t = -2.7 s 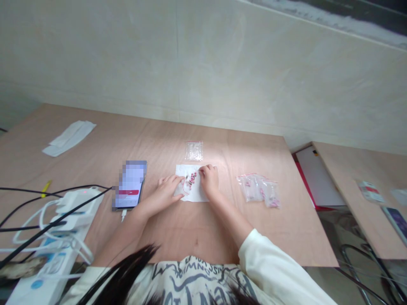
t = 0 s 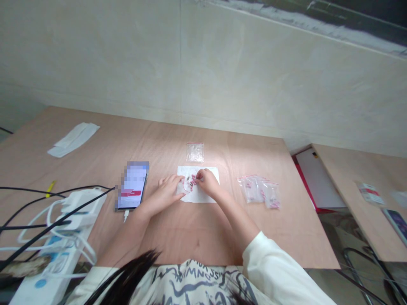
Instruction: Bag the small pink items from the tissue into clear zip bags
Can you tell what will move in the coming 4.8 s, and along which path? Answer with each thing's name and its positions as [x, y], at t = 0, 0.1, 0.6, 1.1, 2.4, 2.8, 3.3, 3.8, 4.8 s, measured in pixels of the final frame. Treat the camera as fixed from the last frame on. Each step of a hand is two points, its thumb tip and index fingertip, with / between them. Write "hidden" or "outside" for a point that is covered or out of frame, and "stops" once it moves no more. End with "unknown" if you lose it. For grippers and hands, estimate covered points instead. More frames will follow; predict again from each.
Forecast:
clear zip bag: [182, 186] [182, 186] [186, 183] [194, 196] [202, 198] [201, 197] [277, 192] [272, 196] [272, 196]
clear zip bag: [195, 152] [195, 152] [195, 152] [195, 152] [195, 152] [195, 152] [195, 152] [196, 152] [191, 205]
left hand: [184, 193]/[185, 180] [184, 193]/[185, 180] [192, 188]/[189, 176] [188, 190]/[188, 191] [197, 194]/[196, 196] [195, 189]/[195, 194] [179, 179]/[180, 178] [193, 157]/[197, 157] [194, 198]/[190, 203]
right hand: [196, 181]/[196, 179] [198, 182]/[197, 180] [190, 186]/[188, 185] [202, 192]/[204, 189] [207, 193]/[214, 198] [207, 196]/[206, 200] [275, 188]/[287, 190] [243, 182]/[245, 182] [200, 207]/[195, 200]

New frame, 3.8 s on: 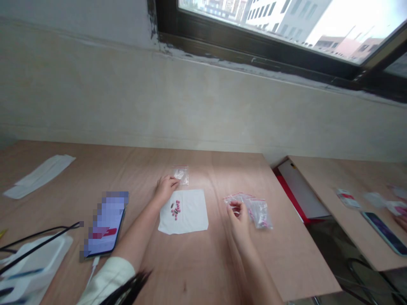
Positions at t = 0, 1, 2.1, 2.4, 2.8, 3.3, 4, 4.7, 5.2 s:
clear zip bag: [180, 176] [170, 241] [168, 246] [169, 231] [167, 247] [163, 233] [164, 217] [164, 212] [165, 212]
left hand: [178, 182]/[181, 181] [174, 232]/[170, 238] [172, 236]/[171, 247] [165, 223]/[162, 230] [165, 242]/[175, 220] [158, 239]/[175, 221] [169, 224]/[169, 207] [168, 220]/[169, 204] [168, 219]/[168, 204]
right hand: [228, 205]/[231, 204] [182, 242]/[176, 234] [170, 235]/[175, 240] [174, 227]/[180, 233] [174, 243]/[177, 248] [175, 232]/[178, 235] [181, 211]/[179, 212] [180, 204]/[179, 205] [184, 204]/[176, 205]

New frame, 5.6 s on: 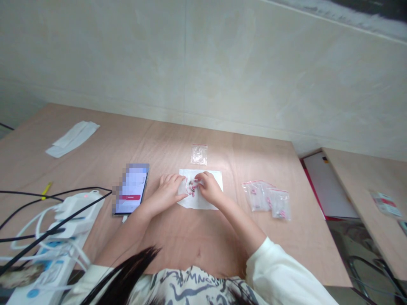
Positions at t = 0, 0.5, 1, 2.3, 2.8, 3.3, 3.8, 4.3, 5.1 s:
clear zip bag: [184, 187] [185, 189] [185, 186] [183, 187] [185, 186] [185, 187] [185, 185] [186, 191] [203, 205]
left hand: [186, 195]/[186, 181] [188, 196]/[188, 184] [187, 193]/[187, 180] [185, 192]/[185, 179] [186, 194]/[186, 181] [187, 194]/[186, 181] [186, 192]/[186, 180] [191, 196]/[187, 180] [195, 198]/[195, 198]
right hand: [201, 186]/[194, 182] [193, 186]/[192, 185] [191, 184]/[190, 183] [194, 180]/[192, 181] [195, 187]/[195, 186] [194, 188]/[193, 186] [195, 185]/[194, 184] [195, 194]/[193, 195] [211, 199]/[212, 202]

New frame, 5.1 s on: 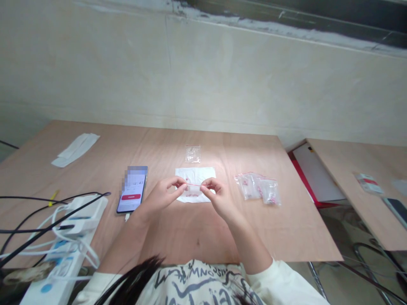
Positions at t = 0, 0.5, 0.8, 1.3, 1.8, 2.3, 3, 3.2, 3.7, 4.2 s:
clear zip bag: [194, 191] [197, 192] [200, 192] [275, 187] [275, 198] stops
clear zip bag: [193, 154] [193, 154] [193, 154] [193, 154] [193, 152] [190, 184] [191, 197] [190, 188] [184, 192] [180, 189]
left hand: [187, 186]/[188, 188] [193, 190]/[193, 194] [193, 189]/[193, 187] [173, 181]/[175, 184] [171, 187]/[173, 191] [181, 186]/[181, 187] [191, 191]/[191, 194] [185, 183]/[184, 184] [187, 205]/[190, 182] [180, 196]/[181, 182]
right hand: [202, 186]/[203, 189] [201, 188]/[204, 192] [211, 185]/[210, 194] [275, 182]/[288, 181] [195, 157]/[193, 158] [200, 185]/[198, 189] [195, 188]/[197, 196] [197, 184]/[200, 190] [192, 183]/[195, 190] [190, 191]/[189, 192]

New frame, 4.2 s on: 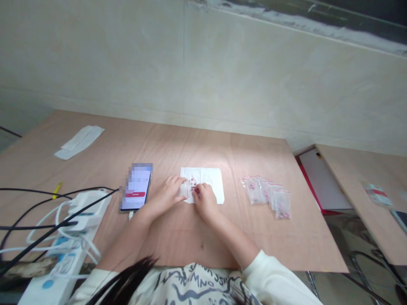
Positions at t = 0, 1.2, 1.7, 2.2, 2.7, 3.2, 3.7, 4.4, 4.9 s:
right hand: [196, 192]/[194, 192] [192, 192]/[189, 190] [192, 190]/[189, 191] [191, 188]/[188, 187] [199, 186]/[196, 184] [191, 192]/[186, 191] [198, 184]/[197, 181] [194, 181]/[192, 182] [194, 181]/[191, 181]

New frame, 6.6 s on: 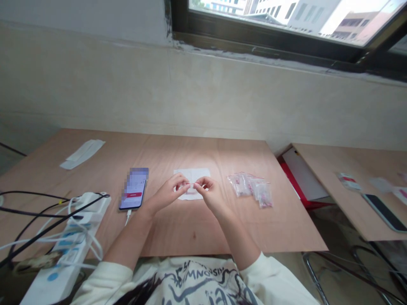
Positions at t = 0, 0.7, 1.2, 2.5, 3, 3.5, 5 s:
clear zip bag: [191, 189] [217, 192] [266, 192] [260, 192] stops
left hand: [190, 186]/[190, 189] [187, 188]/[188, 183] [169, 202]/[169, 201] [168, 213]/[169, 215] stops
right hand: [194, 184]/[196, 187] [225, 182]/[221, 187] [273, 184]/[277, 187] [221, 207]/[220, 213] [221, 207]/[220, 213] [221, 207]/[220, 213] [235, 195]/[234, 194]

